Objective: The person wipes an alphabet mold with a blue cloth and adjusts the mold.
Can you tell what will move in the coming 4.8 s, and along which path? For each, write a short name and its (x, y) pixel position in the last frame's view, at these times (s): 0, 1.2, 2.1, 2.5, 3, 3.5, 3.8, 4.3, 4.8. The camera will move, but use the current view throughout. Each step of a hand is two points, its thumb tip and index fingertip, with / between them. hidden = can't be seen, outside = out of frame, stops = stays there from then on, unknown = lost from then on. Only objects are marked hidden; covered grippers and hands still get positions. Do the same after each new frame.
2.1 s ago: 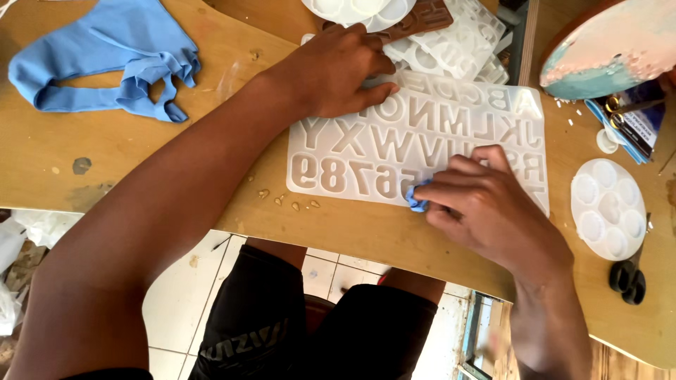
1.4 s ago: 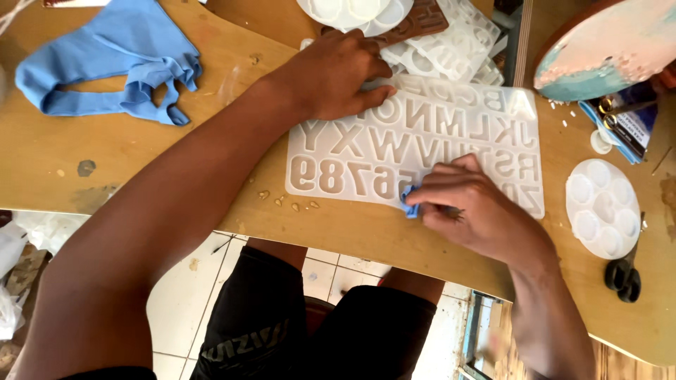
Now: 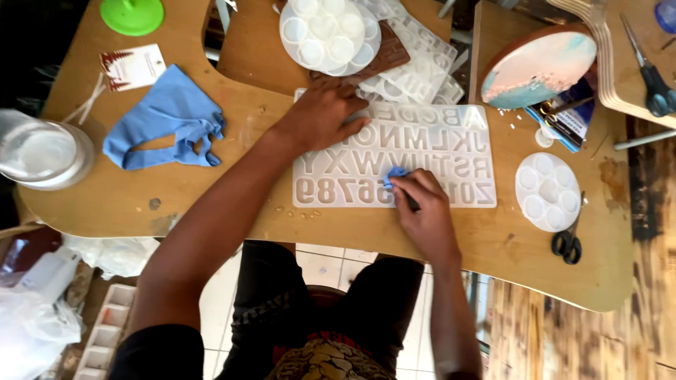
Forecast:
small blue wiping cloth: (395, 177) (405, 189) (386, 192) (389, 198) (456, 182) (403, 186) (406, 188) (413, 199) (412, 201)
right hand: (394, 187)/(387, 179) (412, 185)/(410, 180) (381, 194)/(381, 189) (394, 210)/(386, 202) (462, 182)/(463, 175) (410, 192)/(404, 181) (416, 196)/(408, 181) (424, 210)/(411, 195) (415, 208)/(400, 200)

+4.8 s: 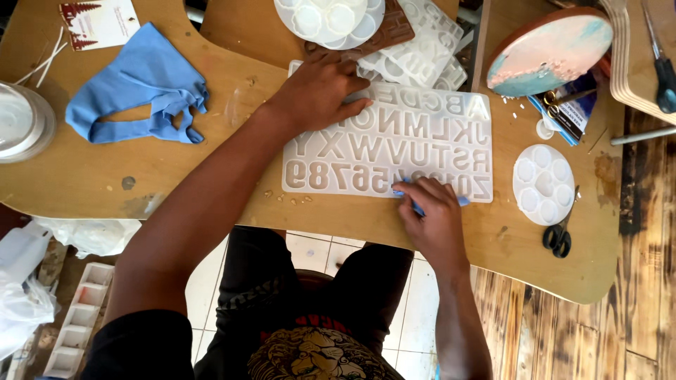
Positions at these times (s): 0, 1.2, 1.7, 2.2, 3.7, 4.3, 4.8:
small blue wiping cloth: (407, 190) (400, 174) (398, 178) (398, 187) (394, 182) (396, 191) (440, 186)
right hand: (409, 197)/(394, 189) (405, 184)/(396, 182) (417, 199)/(391, 187) (390, 201)/(393, 199) (393, 190)/(394, 191) (388, 192)/(391, 186) (439, 177)/(439, 186)

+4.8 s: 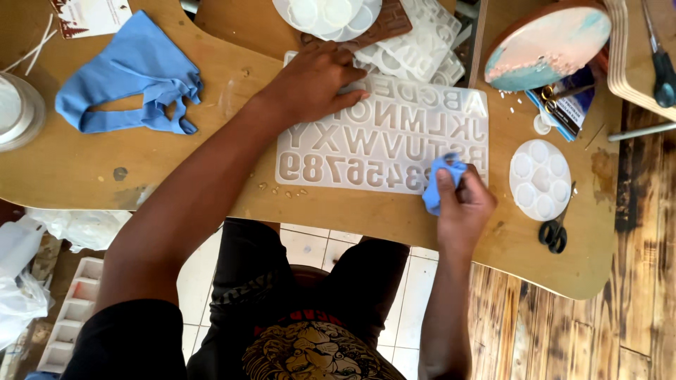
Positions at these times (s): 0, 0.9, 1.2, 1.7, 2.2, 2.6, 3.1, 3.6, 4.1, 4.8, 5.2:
small blue wiping cloth: (441, 179) (429, 184) (461, 171) (420, 166) (419, 165) (452, 171) (415, 168) (415, 175) (415, 182) (423, 178) (423, 180)
right hand: (440, 170)/(440, 180) (433, 173)/(427, 184) (462, 166)/(459, 179) (427, 177)/(421, 171) (426, 168)/(430, 177) (454, 157)/(451, 178) (419, 176)/(417, 168) (420, 184)/(410, 173) (419, 192)/(411, 179) (427, 193)/(422, 182) (424, 191)/(418, 182)

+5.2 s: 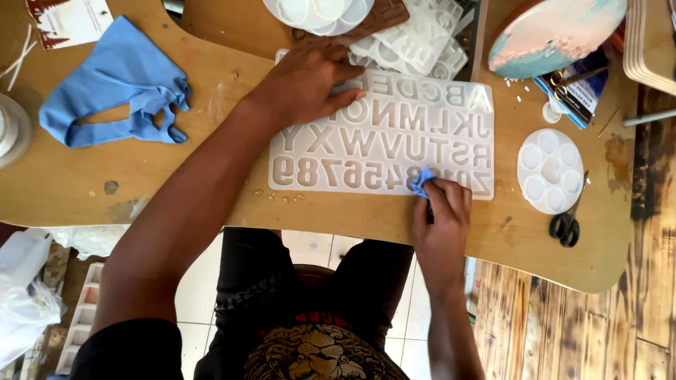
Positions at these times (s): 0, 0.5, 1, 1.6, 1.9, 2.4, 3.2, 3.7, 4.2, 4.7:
small blue wiping cloth: (423, 183) (420, 183) (428, 180) (414, 175) (415, 179) (488, 193) (440, 169) (439, 171) (449, 173) (420, 184)
right hand: (424, 194)/(417, 184) (425, 197)/(418, 184) (423, 186)/(422, 180) (417, 187)/(412, 179) (417, 188)/(411, 184) (506, 185)/(506, 187) (438, 178)/(435, 172) (437, 181)/(430, 177) (462, 174)/(459, 164) (443, 188)/(424, 165)

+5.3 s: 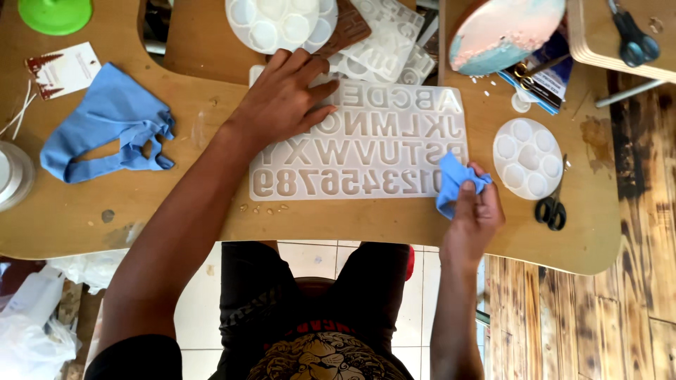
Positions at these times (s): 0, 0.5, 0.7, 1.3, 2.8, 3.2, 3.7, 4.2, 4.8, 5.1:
small blue wiping cloth: (456, 182) (409, 181) (407, 182) (411, 188) (430, 188) (428, 188) (523, 185) (430, 179) (422, 195) (447, 200)
left hand: (335, 108)/(330, 87) (379, 181)/(385, 164) (383, 200)/(395, 171) (379, 198)/(392, 170) (372, 161)/(396, 150) (364, 163)/(394, 170) (364, 171)/(379, 173) (360, 177)/(365, 180) stops
right hand: (464, 183)/(469, 167) (421, 191)/(418, 168) (422, 190)/(415, 170) (422, 193)/(412, 175) (453, 188)/(440, 166) (441, 185)/(437, 166) (535, 185)/(537, 176) (425, 180)/(424, 180) (429, 202)/(421, 198) (453, 185)/(442, 186)

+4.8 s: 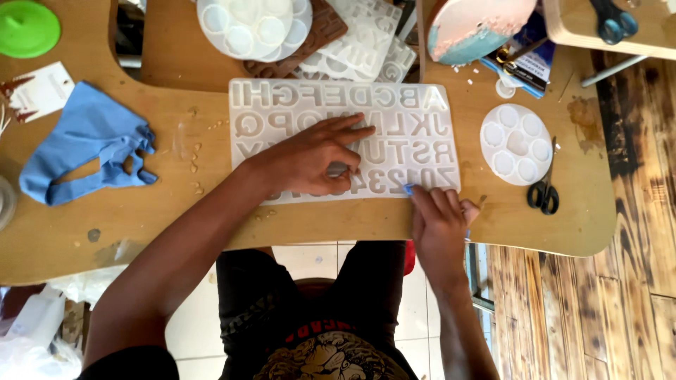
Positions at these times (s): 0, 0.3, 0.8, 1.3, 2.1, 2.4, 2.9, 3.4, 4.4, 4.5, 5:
small blue wiping cloth: (409, 190) (435, 193) (411, 170) (414, 171) (408, 189) (446, 205) (421, 174) (417, 183) (431, 176) stops
right hand: (417, 197)/(408, 193) (440, 178)/(429, 180) (412, 178)/(410, 178) (419, 182)/(414, 174) (417, 200)/(407, 193) (439, 193)/(436, 184) (426, 185)/(418, 178) (430, 189)/(416, 189) (428, 174)/(423, 168) (429, 172)/(425, 168) (433, 176)/(432, 173)

